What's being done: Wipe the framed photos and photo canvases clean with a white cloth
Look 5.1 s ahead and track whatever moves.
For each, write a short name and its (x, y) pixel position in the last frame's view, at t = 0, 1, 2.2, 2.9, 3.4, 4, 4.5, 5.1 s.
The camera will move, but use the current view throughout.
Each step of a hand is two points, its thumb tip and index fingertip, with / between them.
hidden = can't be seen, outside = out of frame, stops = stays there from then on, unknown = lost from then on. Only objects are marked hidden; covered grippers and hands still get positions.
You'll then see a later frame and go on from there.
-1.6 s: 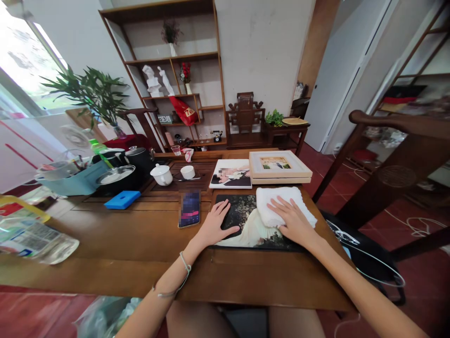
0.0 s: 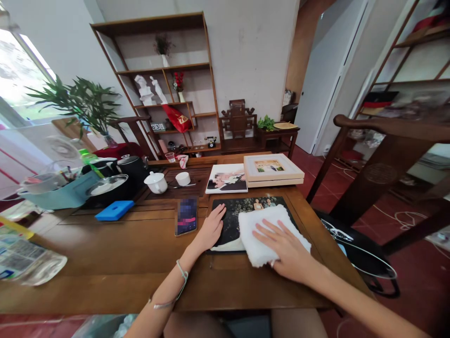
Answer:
white cloth: (271, 234) (290, 216) (246, 229) (250, 231) (230, 199) (260, 212) (279, 206) (272, 205)
right hand: (278, 261)/(254, 234) (285, 231)/(275, 210) (235, 251)/(231, 226) (242, 254)/(235, 230) (220, 204)/(222, 200) (254, 231)/(246, 211) (269, 215)/(266, 199) (267, 217)/(260, 201)

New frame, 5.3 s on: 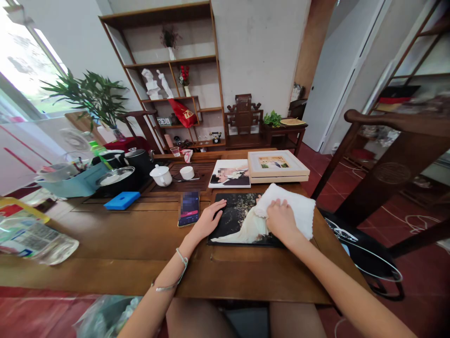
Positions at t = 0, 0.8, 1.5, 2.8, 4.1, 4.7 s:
white cloth: (287, 208) (274, 216) (282, 201) (285, 202) (259, 220) (281, 228)
right hand: (271, 215)/(271, 204) (260, 228)/(260, 210) (268, 210)/(269, 194) (276, 212)/(272, 196) (257, 243)/(243, 227) (274, 243)/(260, 233)

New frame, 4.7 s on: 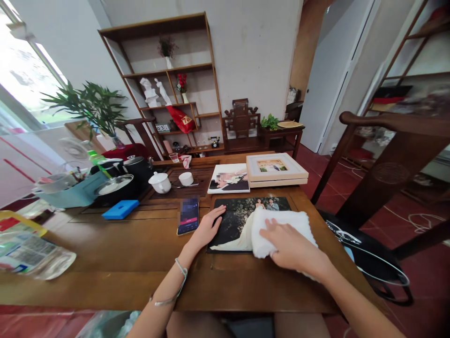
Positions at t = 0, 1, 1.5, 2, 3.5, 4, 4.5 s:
white cloth: (282, 233) (277, 218) (250, 227) (287, 209) (243, 227) (257, 208) (234, 202)
left hand: (221, 216)/(228, 211) (221, 216)/(228, 210) (221, 217)/(228, 211) (222, 217)/(228, 210) (217, 211)/(224, 206) (229, 224)/(229, 212) (230, 223)/(232, 218)
right hand: (275, 249)/(261, 239) (275, 236)/(262, 217) (258, 251)/(233, 231) (272, 218)/(272, 199) (226, 247)/(228, 219) (246, 216)/(246, 206) (228, 213)/(225, 202)

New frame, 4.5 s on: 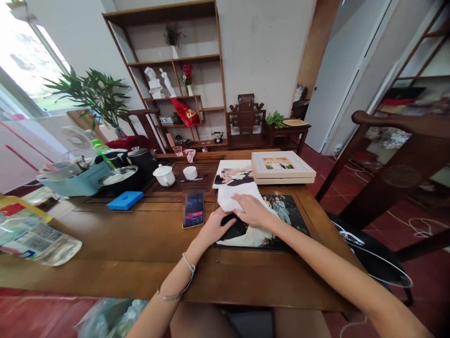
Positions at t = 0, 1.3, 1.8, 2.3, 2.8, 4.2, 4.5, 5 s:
white cloth: (240, 198) (259, 217) (294, 205) (264, 220) (271, 219) (293, 213) (279, 235) (295, 207)
left hand: (235, 219)/(238, 214) (225, 213)/(232, 207) unknown
right hand: (234, 209)/(231, 198) (259, 243)/(245, 221) (276, 210)/(280, 203) (254, 240)/(251, 226) (257, 240)/(249, 214) (272, 225)/(272, 206) (262, 258)/(256, 227) (274, 215)/(276, 198)

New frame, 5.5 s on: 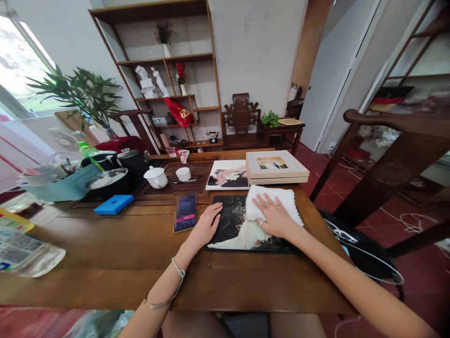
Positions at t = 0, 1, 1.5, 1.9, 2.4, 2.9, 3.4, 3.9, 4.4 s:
white cloth: (273, 206) (294, 216) (271, 214) (268, 232) (274, 205) (258, 216) (248, 231) (259, 216) (257, 212)
right hand: (259, 219)/(253, 200) (275, 223)/(274, 206) (260, 230)/(253, 210) (252, 252)/(247, 224) (258, 216)/(257, 198) (247, 235)/(240, 213) (240, 262)/(227, 231) (246, 236)/(240, 212) (248, 231)/(239, 210)

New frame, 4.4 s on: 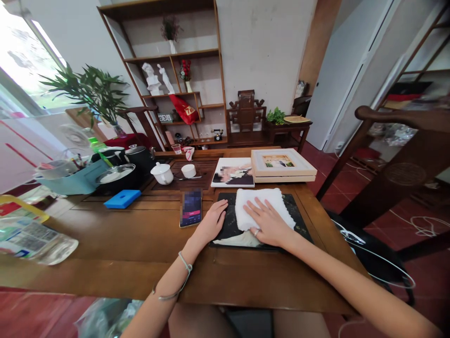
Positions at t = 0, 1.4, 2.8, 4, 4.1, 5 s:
white cloth: (263, 209) (256, 216) (258, 220) (268, 206) stops
right hand: (253, 228)/(244, 207) (249, 241)/(237, 217) (253, 245)/(239, 220) (261, 225)/(249, 205) (263, 221)/(254, 202) (262, 222)/(253, 203)

